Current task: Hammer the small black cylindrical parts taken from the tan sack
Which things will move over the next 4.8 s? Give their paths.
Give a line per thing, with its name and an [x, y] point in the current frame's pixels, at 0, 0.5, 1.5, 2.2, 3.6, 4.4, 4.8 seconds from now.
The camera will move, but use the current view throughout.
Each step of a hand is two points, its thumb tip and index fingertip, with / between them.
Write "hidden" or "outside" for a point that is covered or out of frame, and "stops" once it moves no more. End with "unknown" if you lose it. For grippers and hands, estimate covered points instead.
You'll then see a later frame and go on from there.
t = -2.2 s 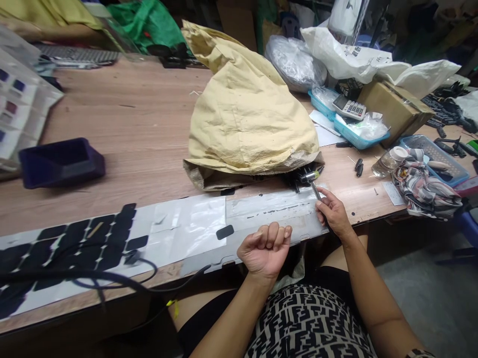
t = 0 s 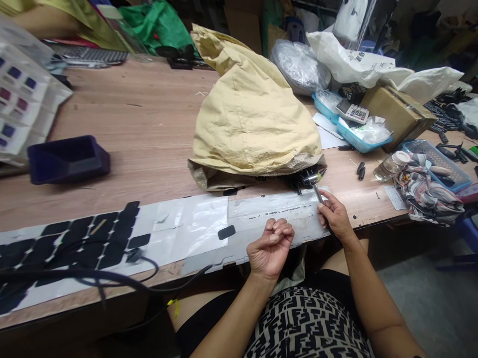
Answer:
small hammer with yellow tip: [319, 198] [319, 198] [320, 198] [320, 198] [320, 197] [320, 198] [311, 211]
left hand: [278, 239]/[267, 231] [275, 243]/[266, 231] [273, 239]/[266, 233] [275, 232]/[268, 224] [292, 177]/[285, 185] [278, 220]/[278, 215] [277, 222]/[276, 216]
right hand: [317, 204]/[317, 190] [317, 204]/[317, 190] [318, 204]/[317, 190] [317, 204]/[317, 191] [318, 204]/[318, 190] [318, 204]/[318, 190] [313, 219]/[309, 204]

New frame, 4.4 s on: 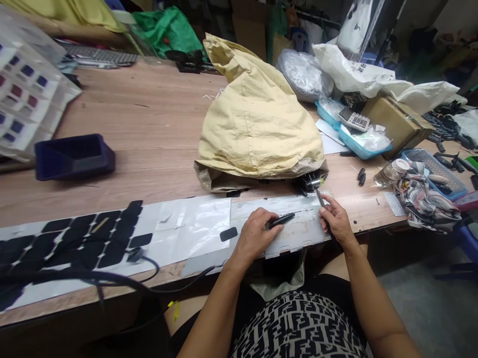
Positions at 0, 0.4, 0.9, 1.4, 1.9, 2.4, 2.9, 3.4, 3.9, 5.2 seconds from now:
small hammer with yellow tip: [322, 202] [313, 215] [302, 227] [303, 227] [318, 206] [327, 205] [326, 204] [327, 204] [326, 204] [302, 226]
black cylindrical part: [281, 220] [282, 220] [280, 220] [280, 220] [281, 220] [281, 272] hidden hidden hidden hidden
left hand: [280, 223]/[280, 218] [278, 225]/[278, 219] [278, 224]/[278, 219] [278, 224]/[278, 219] [278, 224]/[277, 220] [282, 278]/[283, 273] [298, 198]/[306, 189] [295, 198]/[297, 194] [280, 227]/[281, 216] [277, 224]/[279, 218]
right hand: [320, 208]/[319, 194] [315, 223]/[311, 208] [306, 233]/[294, 218] [309, 233]/[296, 218] [319, 212]/[317, 200] [324, 207]/[325, 196] [322, 209]/[325, 196] [322, 209]/[325, 196] [322, 209]/[324, 196] [306, 231]/[294, 218]

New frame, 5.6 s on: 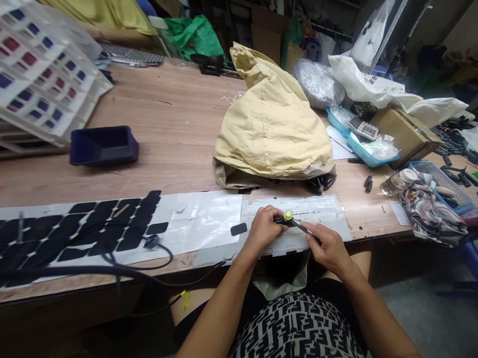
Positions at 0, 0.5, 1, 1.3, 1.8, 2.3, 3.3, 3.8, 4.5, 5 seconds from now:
small hammer with yellow tip: [305, 231] [308, 230] [309, 229] [309, 228] [309, 228] [308, 229] [306, 230] [305, 233] [322, 217] [332, 210]
black cylindrical part: [286, 222] [287, 221] [286, 221] [286, 221] [286, 222] [285, 223] [286, 222] [286, 223] [287, 223] [299, 286]
left hand: [284, 225]/[285, 219] [283, 225]/[285, 219] [286, 224]/[286, 220] [283, 225]/[285, 219] [284, 225]/[287, 220] [285, 226]/[287, 222] [284, 226]/[286, 221] [283, 227]/[285, 222] [284, 226]/[287, 221] [292, 283]/[298, 283]
right hand: [310, 235]/[299, 223] [313, 235]/[303, 223] [313, 235]/[303, 223] [312, 235]/[303, 222] [313, 235]/[303, 222] [312, 236]/[302, 223] [312, 236]/[302, 223] [311, 238]/[300, 226] [323, 224]/[319, 211] [331, 212]/[330, 203]

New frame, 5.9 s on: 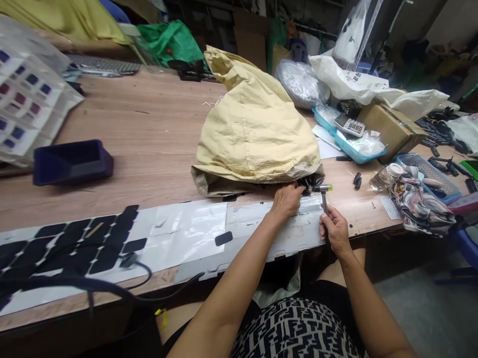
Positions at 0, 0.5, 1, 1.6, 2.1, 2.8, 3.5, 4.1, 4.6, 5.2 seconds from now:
small hammer with yellow tip: [325, 208] [323, 208] [322, 209] [304, 229] [296, 235] [313, 215] [322, 209] [323, 209] [325, 207] [329, 207]
tan sack: [256, 128] [256, 128] [256, 128] [256, 128] [256, 128] [256, 128] [256, 128] [255, 127] [250, 119] [251, 121]
black cylindrical part: hidden [282, 217] [277, 225] [277, 225] [276, 224] [277, 226] [280, 283] hidden hidden hidden
left hand: [300, 195]/[305, 190] [284, 220]/[286, 215] [279, 228]/[279, 222] [278, 228]/[280, 222] [278, 228]/[279, 225] [278, 227]/[279, 224] [281, 287]/[286, 280] [285, 177]/[281, 170] [269, 117]/[261, 104] [285, 157]/[270, 131]
right hand: [321, 213]/[320, 207] [319, 214]/[318, 206] [317, 215]/[316, 207] [305, 234]/[297, 222] [304, 239]/[290, 226] [315, 221]/[311, 208] [319, 213]/[321, 201] [319, 214]/[321, 201] [320, 213]/[319, 208] [324, 212]/[323, 205]

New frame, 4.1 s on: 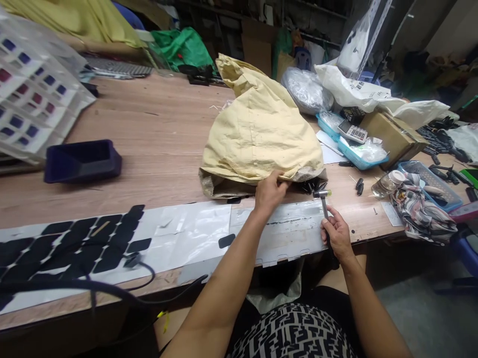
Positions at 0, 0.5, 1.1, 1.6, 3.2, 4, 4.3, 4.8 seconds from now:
small hammer with yellow tip: [326, 214] [328, 212] [332, 212] [333, 213] [310, 237] [302, 243] [310, 237] [325, 218]
black cylindrical part: hidden hidden hidden hidden [282, 227] [280, 231] [282, 230] [283, 285]
left hand: [290, 182]/[285, 174] [276, 123]/[268, 111] [290, 162]/[276, 137] [284, 181]/[272, 156] [280, 230]/[281, 225] [280, 233]/[280, 231] [279, 233]/[279, 231] [279, 289]/[283, 283]
right hand: [322, 218]/[325, 206] [324, 218]/[322, 213] [327, 218]/[326, 210] [329, 217]/[327, 210] [311, 245]/[307, 231] [308, 250]/[297, 235] [311, 243]/[305, 228] [324, 222]/[325, 210]

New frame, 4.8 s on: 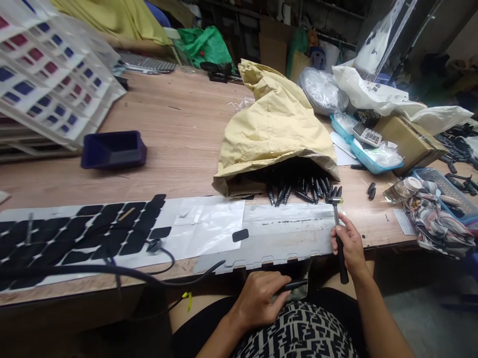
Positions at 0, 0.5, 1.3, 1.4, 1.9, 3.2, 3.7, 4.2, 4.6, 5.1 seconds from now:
small hammer with yellow tip: [337, 222] [334, 224] [334, 223] [334, 224] [312, 243] [335, 220] [332, 220] [332, 221] [331, 221] [311, 236]
black cylindrical part: hidden hidden [284, 220] [286, 228] [285, 230] [297, 270] hidden hidden hidden hidden
black cylindrical part: [270, 196] [270, 196] [270, 196] [270, 196] [270, 196] [270, 196] [270, 196] [269, 201] [287, 223] [286, 224]
left hand: [288, 289]/[293, 283] [294, 240]/[296, 234] [286, 221]/[284, 219] [287, 230]/[286, 226] [287, 232]/[287, 227] [298, 268]/[297, 266] [279, 212]/[276, 210] [271, 204]/[268, 204] [289, 224]/[290, 220] [290, 227]/[290, 222]
right hand: [336, 225]/[336, 214] [332, 227]/[333, 214] [332, 228]/[333, 215] [333, 229]/[333, 215] [317, 249]/[307, 233] [334, 221]/[334, 210] [331, 223]/[331, 211] [332, 224]/[331, 212] [330, 227]/[329, 213] [315, 243]/[305, 227]

